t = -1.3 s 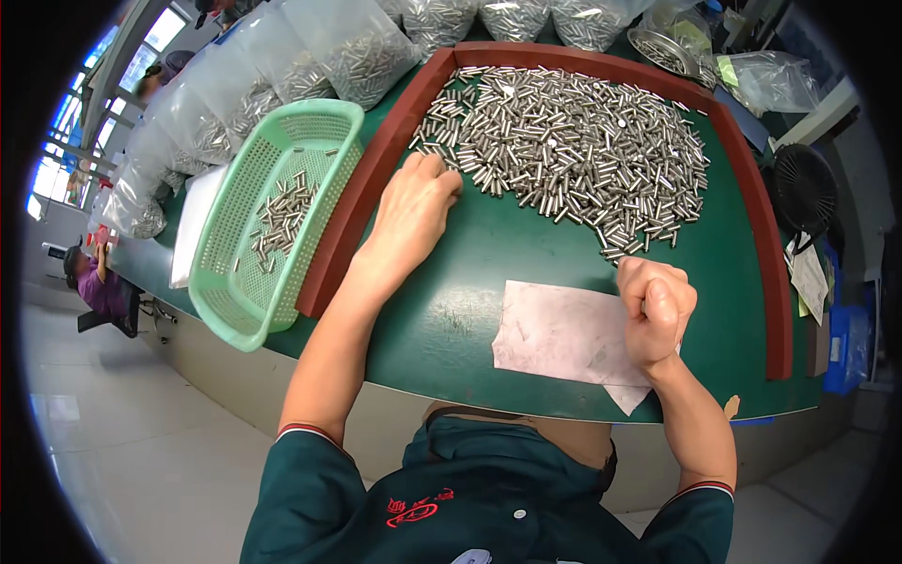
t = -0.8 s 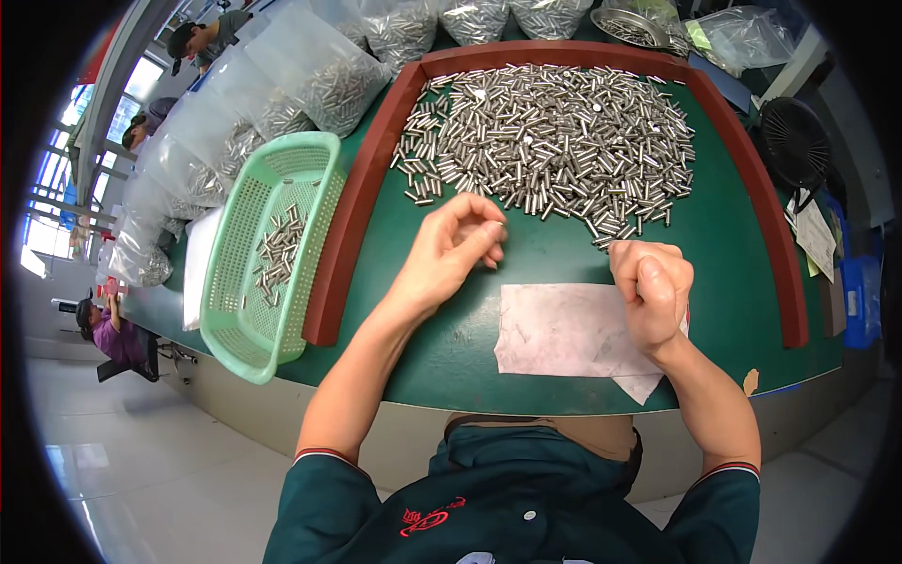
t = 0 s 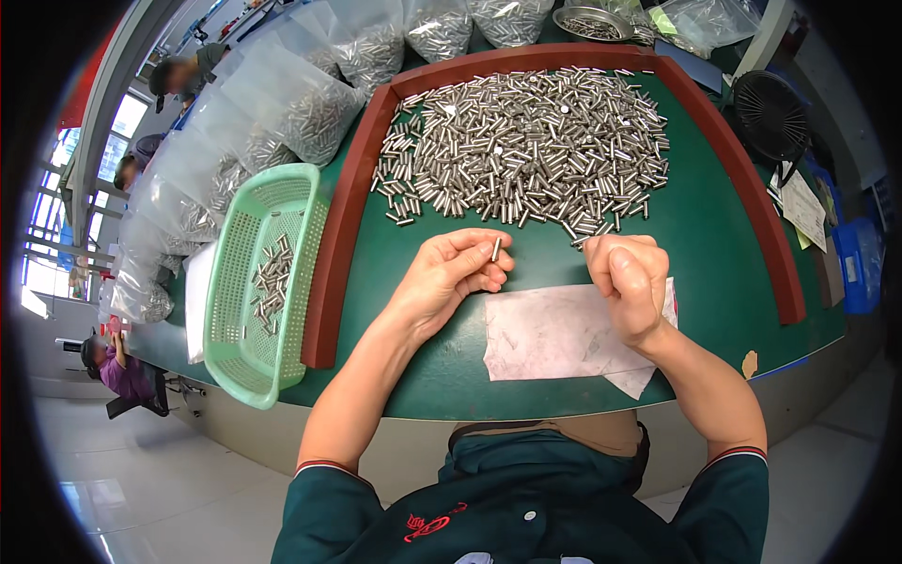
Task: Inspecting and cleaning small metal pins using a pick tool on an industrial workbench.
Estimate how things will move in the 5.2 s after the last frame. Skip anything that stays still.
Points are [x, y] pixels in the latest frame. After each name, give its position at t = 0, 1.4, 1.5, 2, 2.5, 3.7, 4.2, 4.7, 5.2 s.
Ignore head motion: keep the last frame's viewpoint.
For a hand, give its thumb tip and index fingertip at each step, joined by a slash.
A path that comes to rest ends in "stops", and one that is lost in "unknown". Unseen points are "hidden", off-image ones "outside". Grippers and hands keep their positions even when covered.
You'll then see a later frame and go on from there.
left hand: [490, 245]/[505, 243] [457, 214]/[441, 219] [456, 218]/[444, 222] [453, 213]/[448, 210] [500, 236]/[506, 225] [496, 214]/[518, 221] [509, 231]/[520, 222] [507, 227]/[520, 221] [493, 220]/[520, 233]
right hand: [607, 257]/[609, 291] [594, 259]/[607, 267] [592, 260]/[608, 267] [587, 248]/[602, 257] [597, 238]/[610, 248] [601, 233]/[611, 242] unknown

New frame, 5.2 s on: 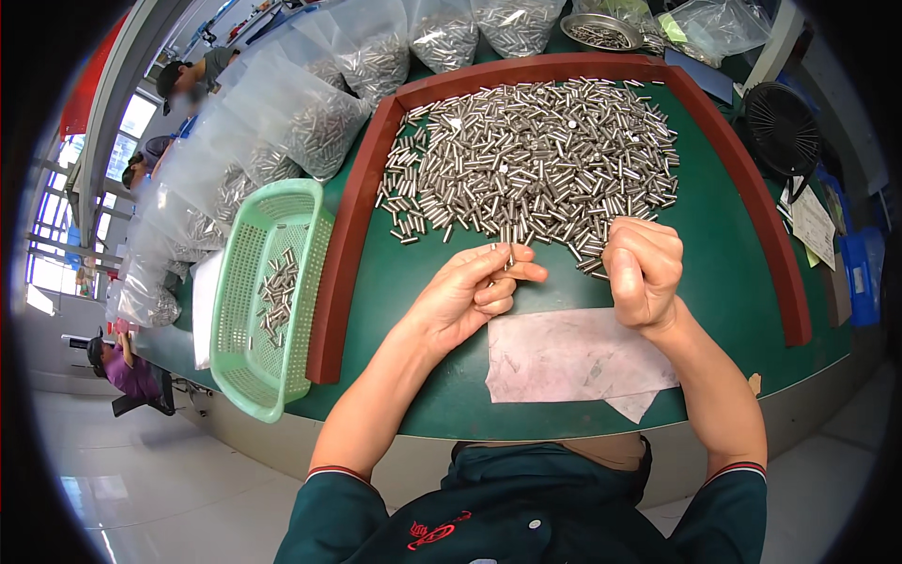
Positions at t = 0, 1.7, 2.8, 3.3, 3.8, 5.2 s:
small bunch of metal pins: [506, 258] [476, 265] [474, 252] [503, 245] [503, 247] [545, 318]
left hand: [497, 242]/[524, 255] [461, 223]/[485, 248] [467, 226]/[484, 232] [488, 238]/[497, 236] [500, 249]/[514, 241] [538, 325]/[524, 323]

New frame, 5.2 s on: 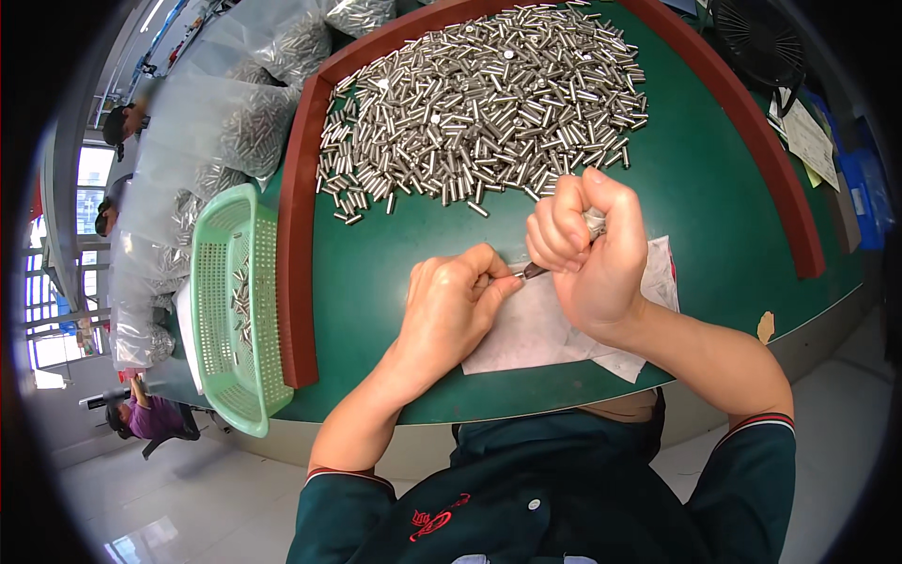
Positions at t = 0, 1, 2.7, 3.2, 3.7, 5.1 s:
small bunch of metal pins: [513, 275] [514, 275] [486, 223] [466, 213] [405, 226] hidden
left hand: [506, 284]/[491, 284] [507, 285]/[491, 285] [471, 231]/[461, 229] [452, 211]/[466, 206] [386, 180]/[426, 209] [433, 200]/[424, 188]

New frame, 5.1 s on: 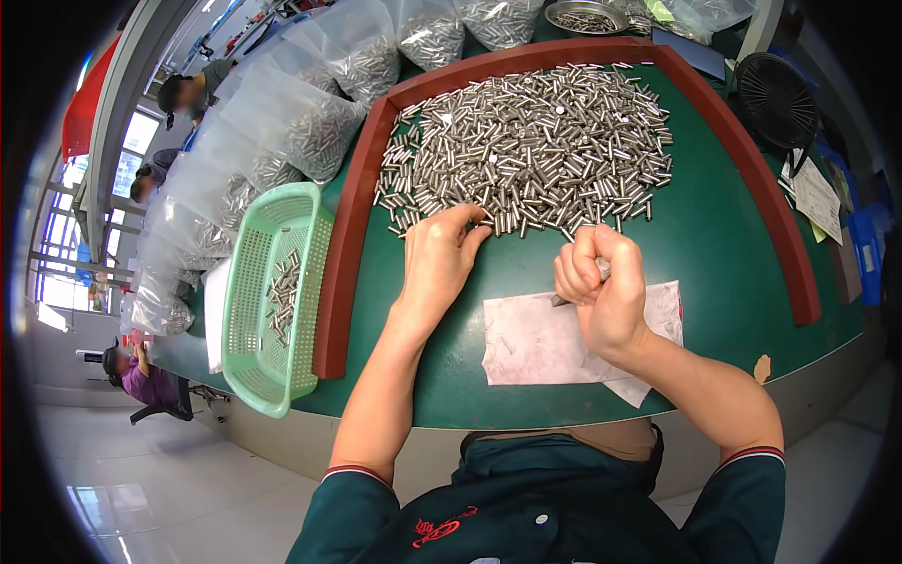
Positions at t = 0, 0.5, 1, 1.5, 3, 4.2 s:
small metal pin: [483, 223] [483, 220] [462, 237] [488, 228] [542, 313] [514, 265]
left hand: [480, 230]/[474, 219] [474, 219]/[483, 220] [486, 230]/[482, 240] [476, 228]/[490, 228] [531, 319]/[519, 318] [504, 263]/[517, 265]

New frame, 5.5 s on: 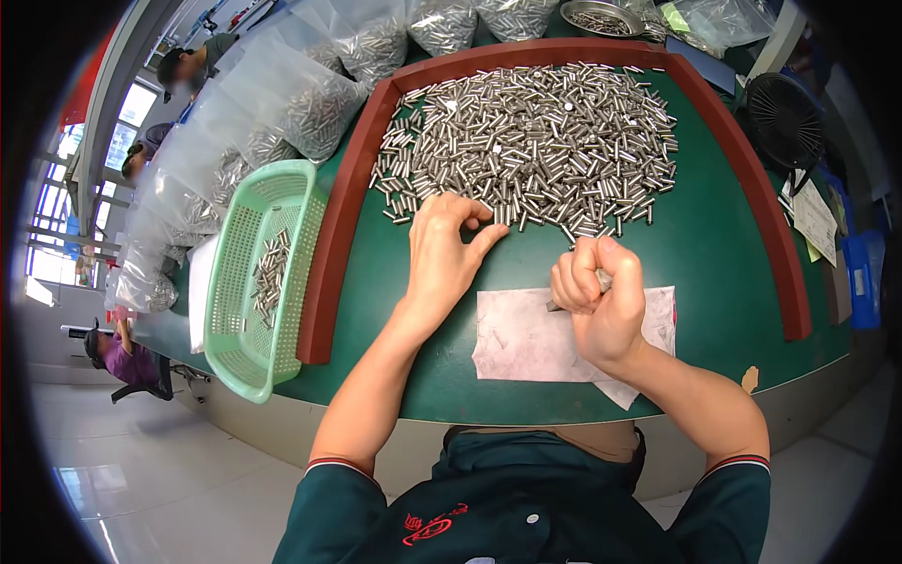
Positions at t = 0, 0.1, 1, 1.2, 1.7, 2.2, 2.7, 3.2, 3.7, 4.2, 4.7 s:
small metal pin: hidden hidden hidden hidden hidden hidden [496, 217] [494, 216] [534, 302] stops
left hand: [490, 230]/[479, 220] [489, 228]/[479, 220] [481, 224]/[491, 215] [476, 223]/[490, 214] [476, 217]/[496, 215] [498, 231]/[487, 222] [485, 219]/[491, 212] [485, 216]/[500, 215] [528, 310]/[516, 301] [527, 311]/[515, 307] [525, 312]/[515, 311]

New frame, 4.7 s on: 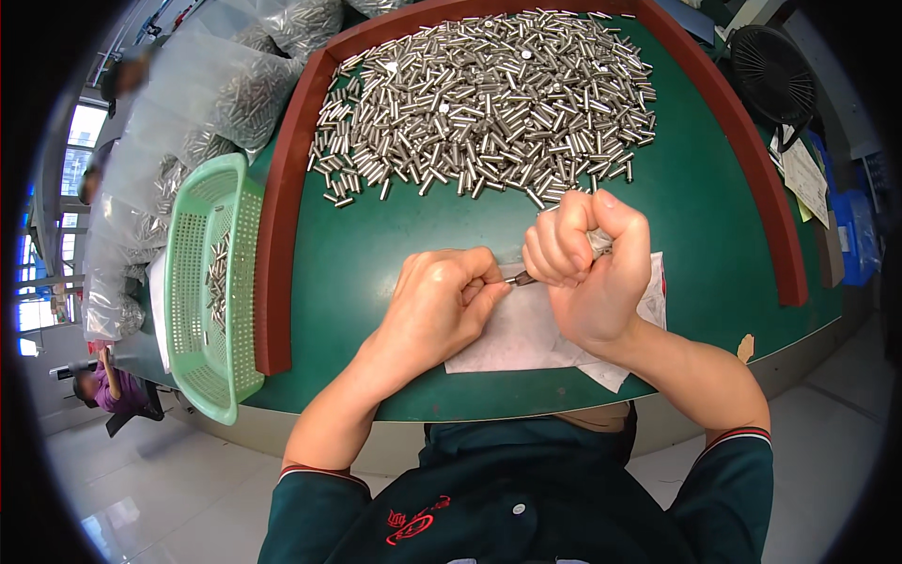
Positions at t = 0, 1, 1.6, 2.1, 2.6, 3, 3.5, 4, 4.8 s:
small metal pin: [506, 281] [484, 244] hidden hidden hidden hidden hidden hidden hidden
small metal pin: hidden hidden [463, 183] [460, 203] [456, 205] hidden hidden hidden hidden
small metal pin: hidden hidden hidden hidden hidden hidden [473, 192] [468, 198] [452, 192]
left hand: [493, 290]/[481, 291] [476, 255]/[476, 249] [456, 198]/[443, 191] [446, 210]/[445, 205] [443, 204]/[458, 200] [439, 185]/[441, 208] [468, 200]/[450, 204] [453, 203]/[459, 198] [436, 183]/[461, 193]

